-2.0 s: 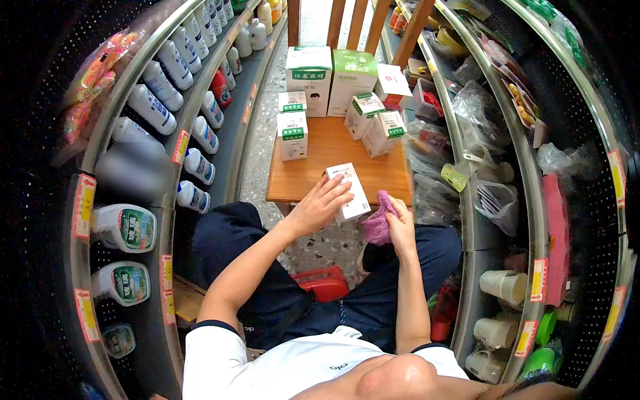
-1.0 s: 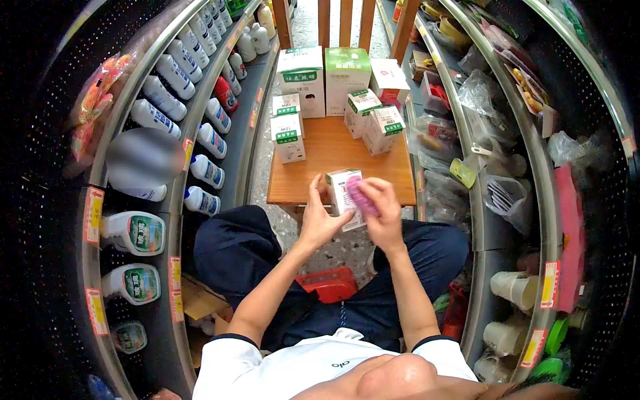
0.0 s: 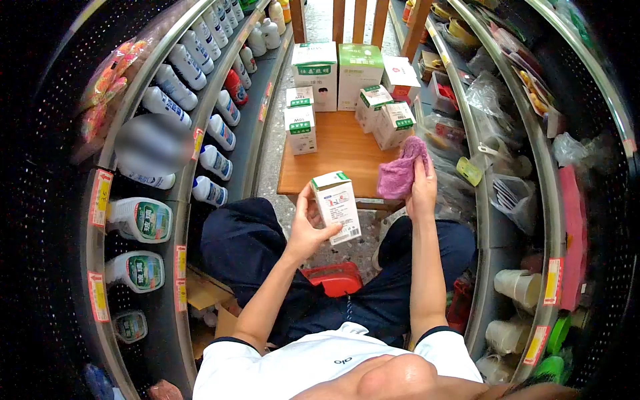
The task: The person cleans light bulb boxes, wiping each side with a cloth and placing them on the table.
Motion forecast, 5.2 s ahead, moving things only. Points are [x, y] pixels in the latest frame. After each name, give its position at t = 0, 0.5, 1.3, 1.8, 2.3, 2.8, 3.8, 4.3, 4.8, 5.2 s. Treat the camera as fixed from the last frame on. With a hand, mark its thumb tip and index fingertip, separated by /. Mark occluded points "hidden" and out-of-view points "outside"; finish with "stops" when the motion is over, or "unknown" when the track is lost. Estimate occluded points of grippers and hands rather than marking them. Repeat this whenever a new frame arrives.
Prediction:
purple cleaning cloth: [400, 172] [383, 177] [312, 162] [354, 163] [359, 203] [381, 180] [416, 161] [412, 150] [396, 163] [336, 162]
small white and green bulb box: [336, 207] [322, 167] [315, 173] [327, 165] [318, 163] [349, 108] [329, 107] stops
small white and green bulb box: [394, 125] [394, 125] [394, 125] [394, 125] [394, 125] [394, 125] [394, 125] [389, 129] [350, 164] [349, 164]
left hand: [341, 226]/[315, 183] [328, 188]/[308, 166] [328, 185]/[312, 164] [331, 182]/[311, 166] [327, 181]/[304, 163] [340, 121]/[338, 85] [382, 134]/[380, 101] [392, 141]/[378, 112] [346, 181]/[332, 149] [344, 174]/[334, 151]
right hand: [413, 157]/[409, 146] [377, 187]/[388, 169] [323, 162]/[314, 144] [348, 158]/[339, 152] [366, 197]/[362, 187] [386, 174]/[379, 165] [423, 160]/[422, 150] [417, 145]/[416, 135] [402, 162]/[398, 149] [344, 169]/[338, 151]

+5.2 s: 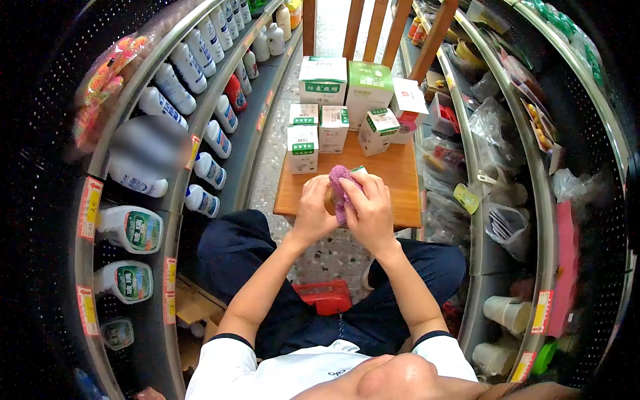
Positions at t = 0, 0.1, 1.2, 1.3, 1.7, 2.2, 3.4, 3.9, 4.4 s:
purple cleaning cloth: [340, 191] [342, 189] [346, 185] [344, 188] [346, 203] [385, 218] [394, 213] [372, 225] [364, 207]
small white and green bulb box: [350, 190] [350, 190] [344, 194] [345, 193] [351, 187] [355, 190] [355, 204] [351, 198] [351, 197]
left hand: [346, 202]/[338, 178] [347, 203]/[339, 178] [348, 204]/[336, 174] [349, 205]/[337, 173] [347, 207]/[336, 173] [348, 208]/[335, 171] [341, 189]/[329, 178] [347, 230]/[325, 161] [346, 230]/[331, 167]
right hand: [347, 198]/[344, 180] [349, 195]/[347, 177] [353, 190]/[348, 170] [351, 190]/[346, 172] [350, 202]/[346, 192] [392, 215]/[386, 205] [400, 213]/[398, 200] [380, 231]/[374, 218] [372, 214]/[363, 201]

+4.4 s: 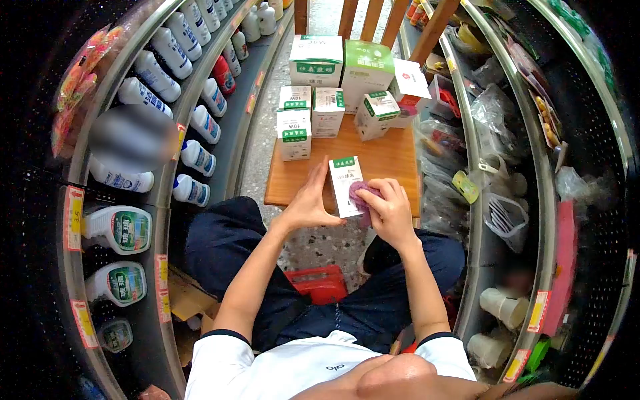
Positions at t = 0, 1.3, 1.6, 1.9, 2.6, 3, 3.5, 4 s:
purple cleaning cloth: [361, 199] [368, 227] [344, 212] [334, 174] [345, 212] [377, 237] [381, 233] [356, 222]
left hand: [342, 221]/[325, 154] [344, 220]/[327, 157] [345, 221]/[327, 158] [344, 219]/[329, 159] [343, 221]/[325, 158] [345, 218]/[323, 156] [356, 223]/[356, 151] [341, 229]/[329, 150]
right hand: [370, 206]/[360, 192] [377, 231]/[365, 220] [357, 218]/[342, 205] [345, 178]/[334, 167] [353, 218]/[343, 204] [385, 238]/[376, 228] [389, 236]/[383, 222] [367, 226]/[358, 214]

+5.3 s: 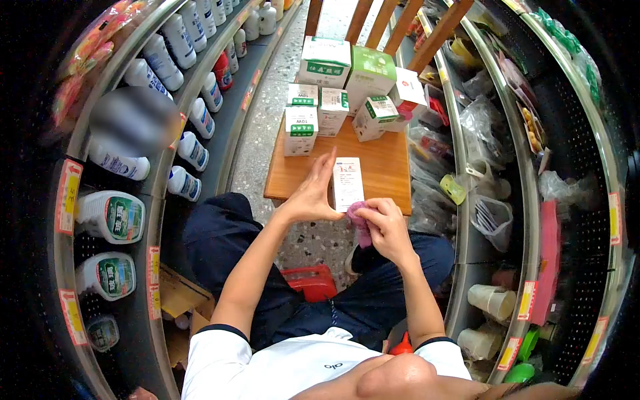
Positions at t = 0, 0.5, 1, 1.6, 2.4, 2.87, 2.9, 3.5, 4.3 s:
purple cleaning cloth: [359, 222] [341, 209] [340, 171] [343, 209] [387, 232] [388, 226] [387, 224] [364, 196] [362, 196]
left hand: [342, 215]/[332, 145] [344, 217]/[328, 147] [345, 217]/[324, 145] [345, 219]/[325, 147] [364, 216]/[385, 153] [352, 225]/[349, 147] [350, 225]/[343, 146] [345, 216]/[341, 147] [349, 217]/[339, 148]
right hand: [368, 223]/[359, 213] [354, 216]/[340, 204] [348, 166]/[336, 156] [352, 213]/[341, 201] [395, 232]/[390, 223] [396, 229]/[392, 218] [395, 228]/[391, 216] [372, 199]/[364, 189] [370, 200]/[363, 188]

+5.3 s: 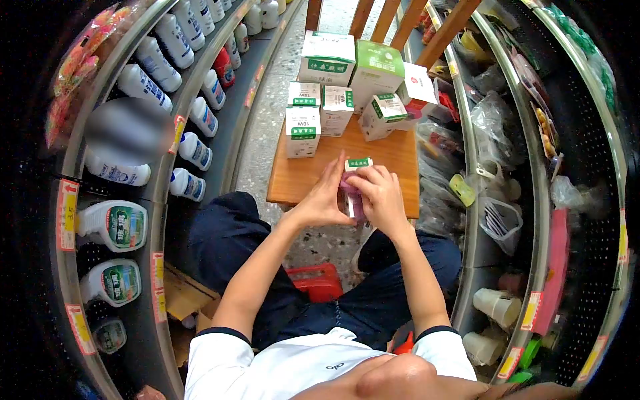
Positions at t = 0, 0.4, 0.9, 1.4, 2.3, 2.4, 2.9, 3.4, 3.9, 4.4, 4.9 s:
purple cleaning cloth: [352, 192] [351, 177] [360, 227] [399, 241] [363, 219] [360, 218] [356, 174] [358, 200] [364, 227] [340, 185] [343, 196]
small white and green bulb box: [357, 187] [356, 192] [360, 187] [354, 199] [350, 186] [349, 186] [351, 188] [350, 186] [347, 187] [344, 188] [347, 183]
left hand: [354, 223]/[340, 150] [353, 222]/[337, 148] [356, 223]/[338, 151] [356, 223]/[373, 153] [346, 225]/[329, 148] stops
right hand: [358, 192]/[351, 181] [358, 178]/[350, 167] [367, 234]/[358, 221] [405, 241]/[401, 232] [373, 223]/[365, 213] [370, 222]/[361, 212] [362, 170]/[352, 159] [366, 201]/[358, 191] [374, 233]/[365, 220] [348, 183]/[338, 172] [350, 197]/[343, 187]

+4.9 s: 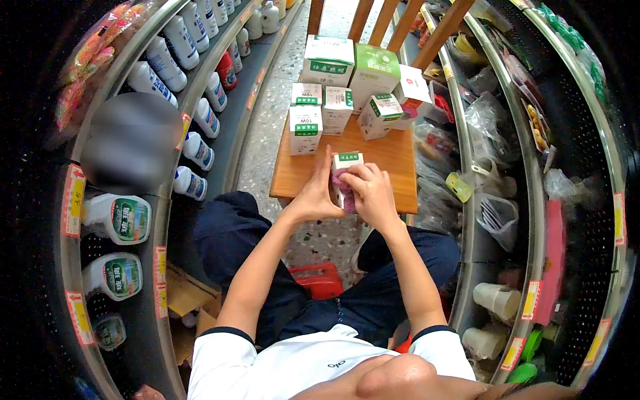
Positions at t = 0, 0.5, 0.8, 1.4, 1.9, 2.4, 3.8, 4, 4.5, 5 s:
purple cleaning cloth: [344, 189] [376, 228] [381, 220] [360, 218] [337, 243] [367, 231] [371, 177] [390, 170] [422, 169] [416, 175]
small white and green bulb box: [347, 177] [353, 181] [358, 185] [360, 183] [364, 188] [369, 191] [346, 133] [354, 131] stops
small white and green bulb box: [380, 116] [380, 116] [380, 116] [380, 116] [380, 116] [380, 116] [380, 116] [380, 116] [384, 119] [379, 171]
left hand: [348, 213]/[325, 144] [352, 216]/[331, 145] [355, 222]/[339, 156] [360, 209]/[340, 161] [361, 208]/[333, 157] [358, 195]/[340, 167] [330, 151]/[337, 121] [365, 143]/[372, 107] [386, 124]/[383, 89] [381, 186]/[377, 134]
right hand: [351, 190]/[344, 180] [383, 228]/[375, 219] [385, 217]/[391, 206] [360, 214]/[372, 209] [341, 239]/[345, 230] [370, 226]/[374, 217] [374, 170]/[374, 159] [392, 164]/[393, 153] [426, 159]/[427, 151] [421, 174]/[421, 162]

